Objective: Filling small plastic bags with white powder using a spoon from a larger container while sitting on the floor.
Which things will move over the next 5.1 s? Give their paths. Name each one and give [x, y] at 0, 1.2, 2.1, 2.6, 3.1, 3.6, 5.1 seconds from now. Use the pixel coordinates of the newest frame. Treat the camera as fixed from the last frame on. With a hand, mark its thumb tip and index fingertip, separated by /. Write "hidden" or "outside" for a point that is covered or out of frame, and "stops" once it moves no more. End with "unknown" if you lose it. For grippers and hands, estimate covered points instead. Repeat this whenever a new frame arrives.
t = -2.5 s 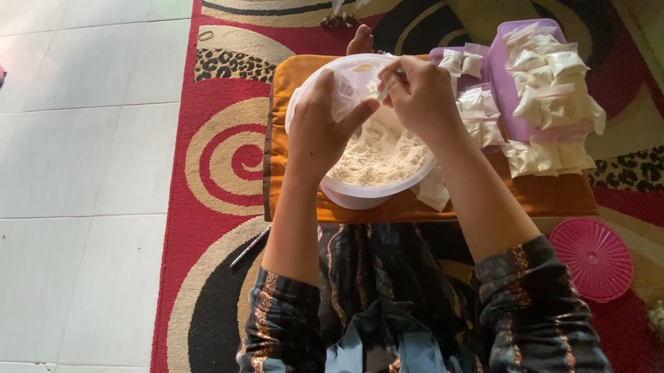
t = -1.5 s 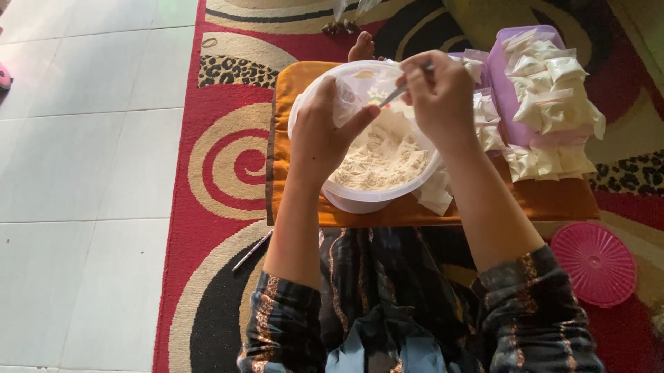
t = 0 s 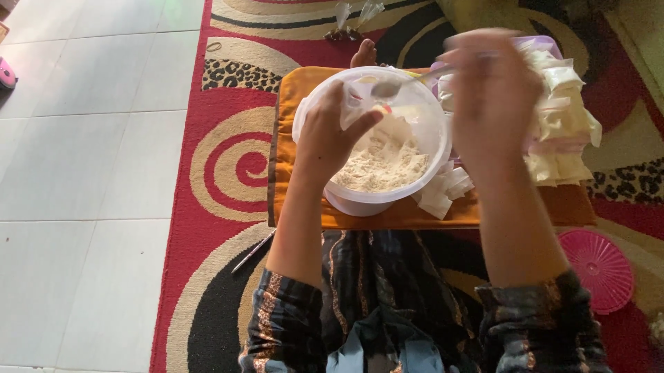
metal spoon: [427, 76] [386, 112] [454, 64] [408, 105] [414, 89] [385, 109] [377, 133]
small clear plastic bag: [353, 104] [351, 107] [364, 111] [360, 110] [350, 101] stops
left hand: [379, 116]/[344, 88] [380, 117]/[346, 96] [383, 128]/[349, 94] [383, 125]/[356, 105] [375, 114]/[345, 94] [384, 117]/[341, 111] [378, 110]/[341, 111]
right hand: [469, 43]/[459, 40] [394, 103]/[393, 101] [517, 32]/[515, 29] [437, 95]/[439, 96] [441, 77]/[432, 70] [391, 101]/[390, 100] [392, 107]/[391, 104]

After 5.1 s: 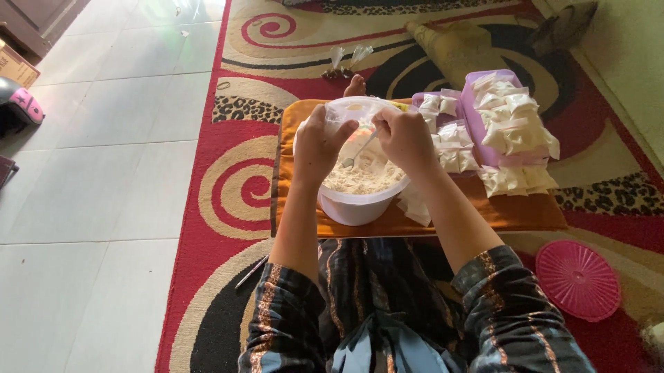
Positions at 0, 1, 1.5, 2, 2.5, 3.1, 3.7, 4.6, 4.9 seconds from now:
metal spoon: [365, 144] [366, 142] [383, 113] [422, 87] [385, 104] [404, 86] [370, 129] [365, 133] [376, 124]
small clear plastic bag: [336, 118] [337, 119] [334, 118] [348, 126] [347, 129] [343, 121] [336, 116] stops
left hand: [362, 121]/[333, 124] [366, 129]/[335, 127] [367, 121]/[335, 124] [370, 144]/[336, 116] [369, 147]/[344, 134] [368, 132]/[339, 123] [364, 122]/[335, 115] stops
right hand: [377, 122]/[376, 120] [379, 119]/[376, 118] [414, 97]/[407, 95] [469, 63]/[464, 59] [416, 75]/[412, 69] [439, 82]/[438, 82] [375, 125]/[372, 123] [382, 116]/[379, 116] [404, 106]/[399, 103]

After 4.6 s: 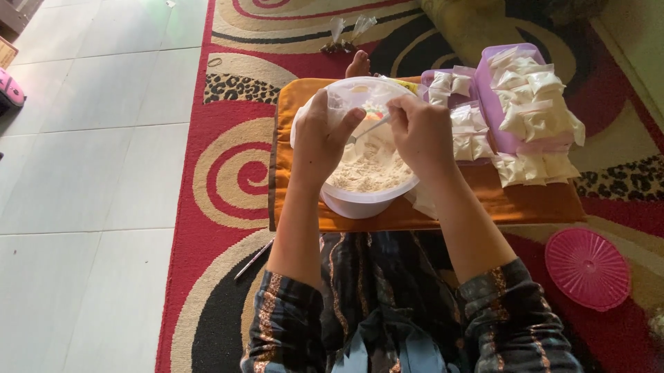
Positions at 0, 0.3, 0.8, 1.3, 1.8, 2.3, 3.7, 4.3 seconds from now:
metal spoon: [373, 126] [386, 116] [446, 69] [380, 107] [418, 76] [374, 125] [374, 127] [373, 121]
small clear plastic bag: [337, 107] [339, 109] [356, 121] [351, 120] [346, 112] [341, 108] [332, 104] [329, 103]
left hand: [374, 107]/[342, 110] [374, 112]/[341, 111] [379, 140]/[343, 106] [379, 139]/[349, 114] [374, 125]/[346, 105] [368, 113]/[337, 110] [364, 107]/[331, 104] [360, 102]/[331, 101]
right hand: [392, 107]/[389, 106] [419, 96]/[413, 92] [507, 30]/[503, 24] [410, 81]/[395, 84] [475, 59]/[466, 68] [383, 115]/[383, 112] [388, 108]/[388, 109] [397, 104]/[394, 103]

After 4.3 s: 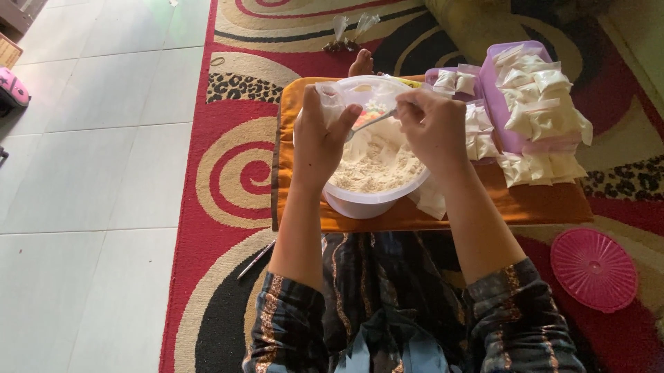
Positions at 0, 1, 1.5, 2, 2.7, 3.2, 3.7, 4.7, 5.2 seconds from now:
metal spoon: [376, 120] [439, 100] [404, 111] [420, 105] [395, 126] [436, 107] [405, 114] [383, 132] [381, 136]
small clear plastic bag: [331, 103] [356, 117] [356, 119] [344, 108] [341, 108] [349, 110] [358, 120] [343, 105] [343, 105]
left hand: [362, 101]/[333, 100] [379, 135]/[343, 102] [379, 135]/[353, 122] [373, 115]/[345, 96] [380, 110]/[342, 109] [375, 124]/[348, 108] [380, 138]/[357, 122] [375, 117]/[351, 100] [376, 117]/[352, 102]
right hand: [399, 103]/[396, 102] [492, 76]/[488, 76] [447, 99]/[439, 101] [462, 98]/[454, 95] [411, 116]/[408, 114] [484, 86]/[484, 84] [447, 104]/[443, 103] [391, 121]/[391, 118] [394, 122]/[393, 120]

